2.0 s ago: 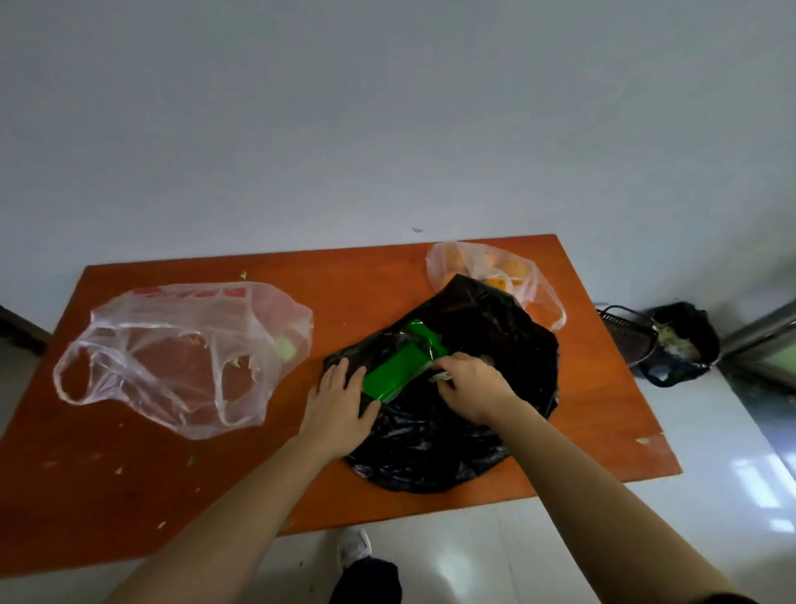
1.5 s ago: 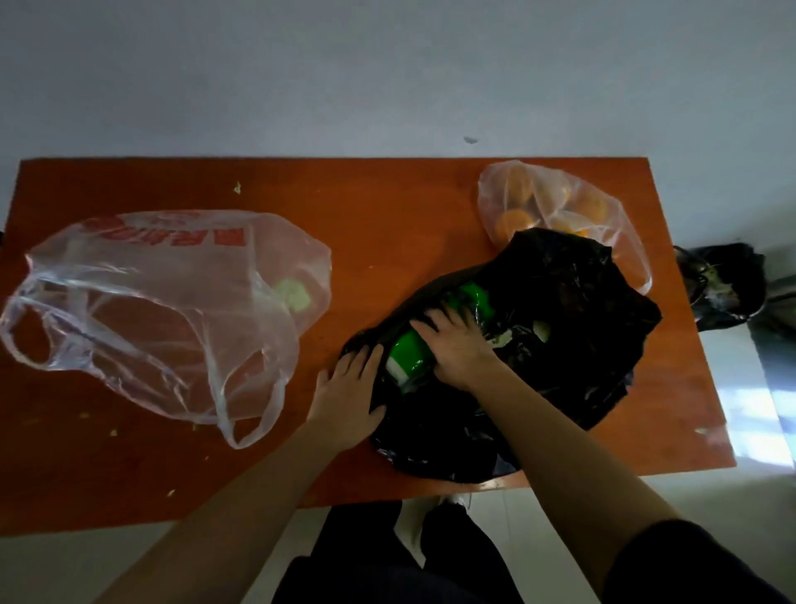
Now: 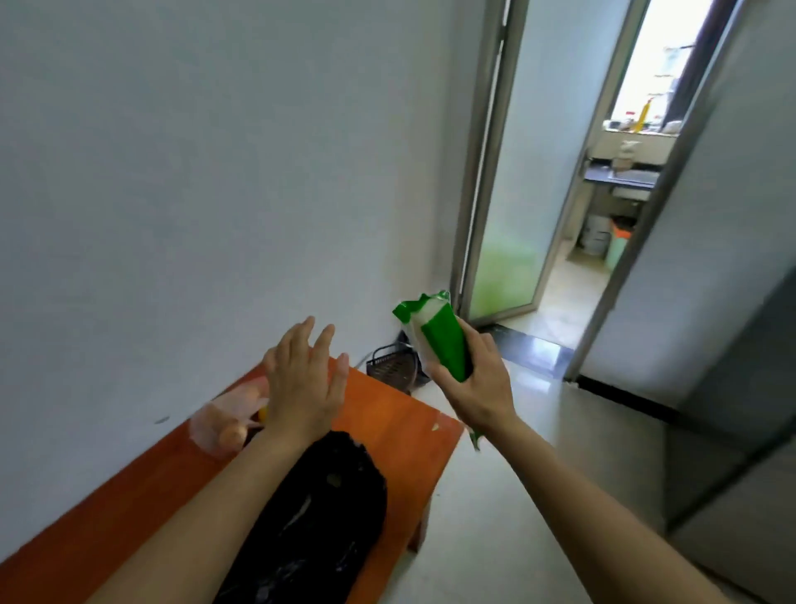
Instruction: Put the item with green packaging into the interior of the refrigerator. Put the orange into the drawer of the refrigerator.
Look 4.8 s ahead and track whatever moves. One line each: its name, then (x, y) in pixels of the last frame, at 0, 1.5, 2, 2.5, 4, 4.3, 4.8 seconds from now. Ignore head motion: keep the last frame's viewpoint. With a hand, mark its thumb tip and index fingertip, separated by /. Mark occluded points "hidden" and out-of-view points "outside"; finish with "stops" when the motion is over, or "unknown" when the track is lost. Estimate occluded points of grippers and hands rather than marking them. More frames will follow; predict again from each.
green and white packet: (442, 346) outside outside outside outside hidden hidden
left hand: (342, 353)/(330, 331) outside outside outside outside outside outside
right hand: (428, 364)/(453, 314) outside outside outside outside outside outside

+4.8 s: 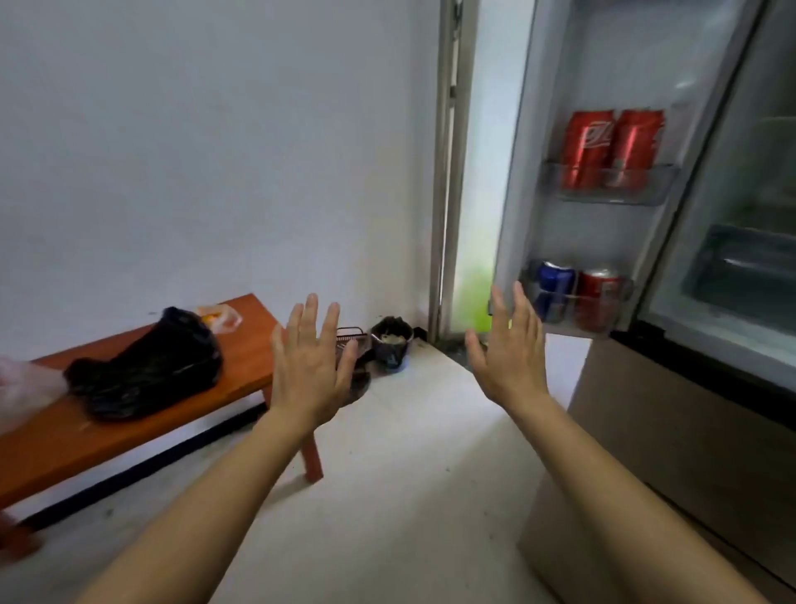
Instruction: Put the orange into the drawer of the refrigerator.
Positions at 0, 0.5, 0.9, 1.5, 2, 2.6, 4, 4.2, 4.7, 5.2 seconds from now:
small clear plastic bag: (218, 319) (218, 319) (218, 319) (218, 319) (218, 319) (197, 324) (197, 318) stops
orange: hidden hidden hidden hidden (192, 335) (192, 335) (178, 335) (178, 335) (177, 314) (152, 284)
orange: hidden hidden hidden (202, 322) (202, 322) (202, 322) (210, 330) (210, 328) (212, 317) (212, 296)
left hand: (350, 344)/(331, 314) (67, 397)/(60, 372) (83, 352)/(73, 335) (105, 311)/(100, 300) (150, 312)/(156, 305) (186, 320)/(189, 323) (184, 339)/(176, 330) (184, 341)/(174, 327) (186, 317)/(175, 310) (163, 290)/(154, 278)
right hand: (471, 331)/(498, 289) (183, 361)/(206, 321) (179, 335)/(196, 308) (178, 299)/(189, 281) (181, 340)/(186, 342) (212, 313)/(209, 313) (205, 334)/(211, 320) (201, 331)/(209, 320) (205, 320)/(213, 306) (197, 300)/(216, 288)

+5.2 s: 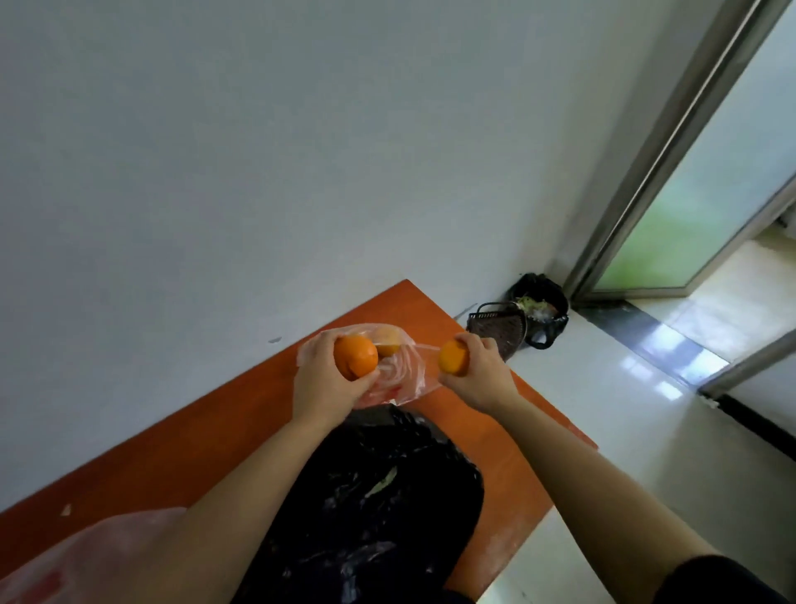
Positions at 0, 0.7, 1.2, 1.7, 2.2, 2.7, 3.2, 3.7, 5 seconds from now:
orange: (356, 356) outside hidden hidden hidden hidden hidden hidden outside
orange: (454, 357) outside hidden hidden hidden hidden hidden hidden hidden
left hand: (384, 372)/(350, 336) outside unknown
right hand: (438, 375)/(455, 337) outside unknown

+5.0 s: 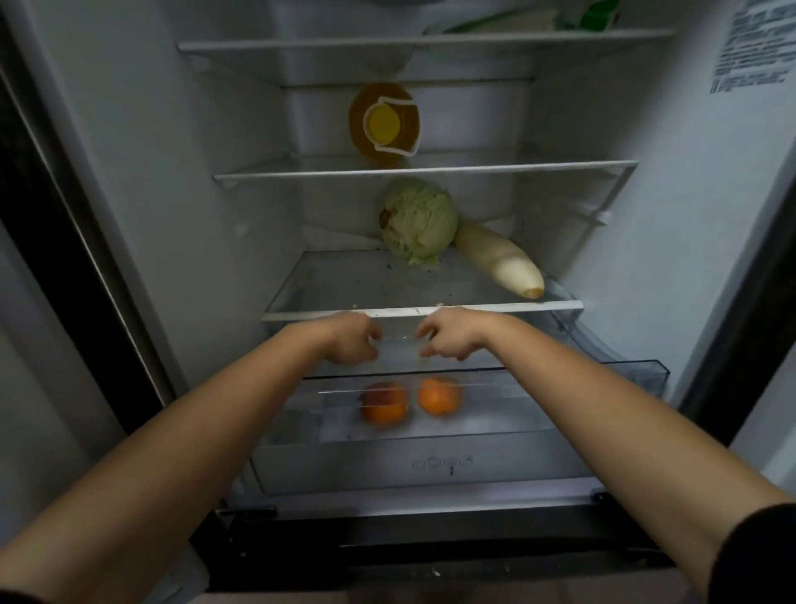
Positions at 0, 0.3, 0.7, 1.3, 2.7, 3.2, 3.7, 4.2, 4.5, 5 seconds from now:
left hand: (372, 351)/(375, 338) (340, 284)/(322, 261) (231, 455)/(189, 387) unknown
right hand: (420, 353)/(416, 335) (429, 282)/(431, 276) (342, 369)/(361, 305) unknown

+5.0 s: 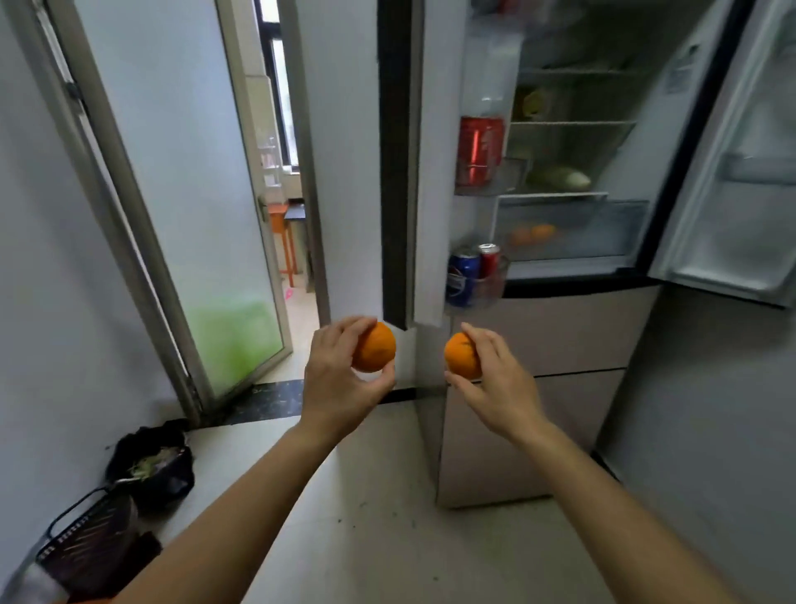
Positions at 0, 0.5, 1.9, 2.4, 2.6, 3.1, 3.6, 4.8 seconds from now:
orange: (373, 346) (586, 271) (558, 218) (555, 229) (555, 229) hidden hidden hidden
orange: (464, 355) (659, 292) (572, 228) (566, 239) stops
left hand: (395, 368)/(373, 323) (591, 292)/(581, 253) (557, 225)/(551, 221) (547, 213)/(541, 213) (539, 172)/(527, 169) (542, 197)/(528, 178) (480, 327)/(440, 299) outside
right hand: (446, 373)/(465, 322) (640, 300)/(669, 265) (573, 230)/(570, 233) (561, 213)/(558, 216) (561, 175)/(558, 175) (542, 182)/(541, 165) (487, 253)/(499, 204) outside

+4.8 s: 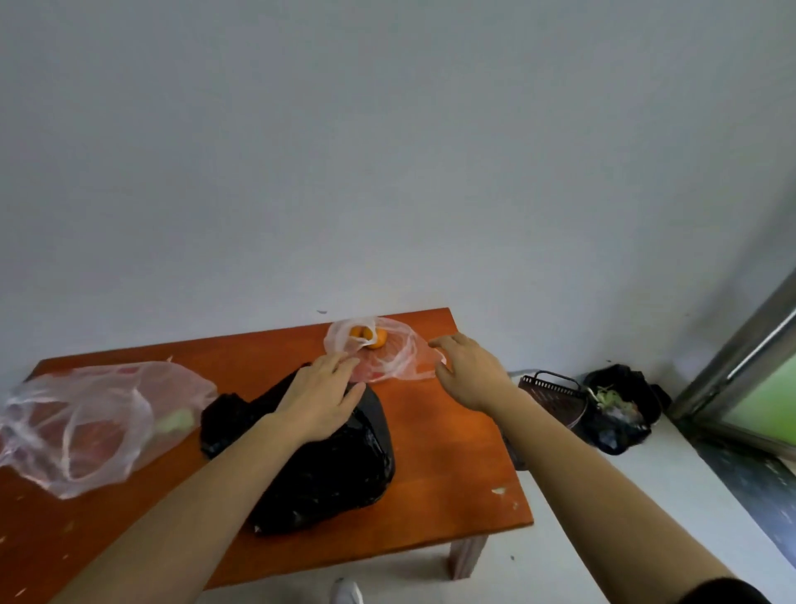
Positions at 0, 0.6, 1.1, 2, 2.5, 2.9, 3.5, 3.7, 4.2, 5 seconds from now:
orange: (359, 334) (359, 334) (354, 334) (343, 272) (566, 244) outside hidden hidden hidden hidden
orange: (376, 338) (376, 338) (371, 336) (434, 276) (730, 316) hidden hidden hidden hidden hidden
left hand: (363, 380)/(356, 355) (354, 336)/(355, 323) (358, 344)/(356, 316) (361, 286)/(340, 255) (581, 280)/(579, 206) unknown
right hand: (439, 361)/(432, 340) (384, 338)/(377, 334) (360, 343)/(376, 320) (420, 285)/(451, 255) (684, 323)/(785, 280) unknown

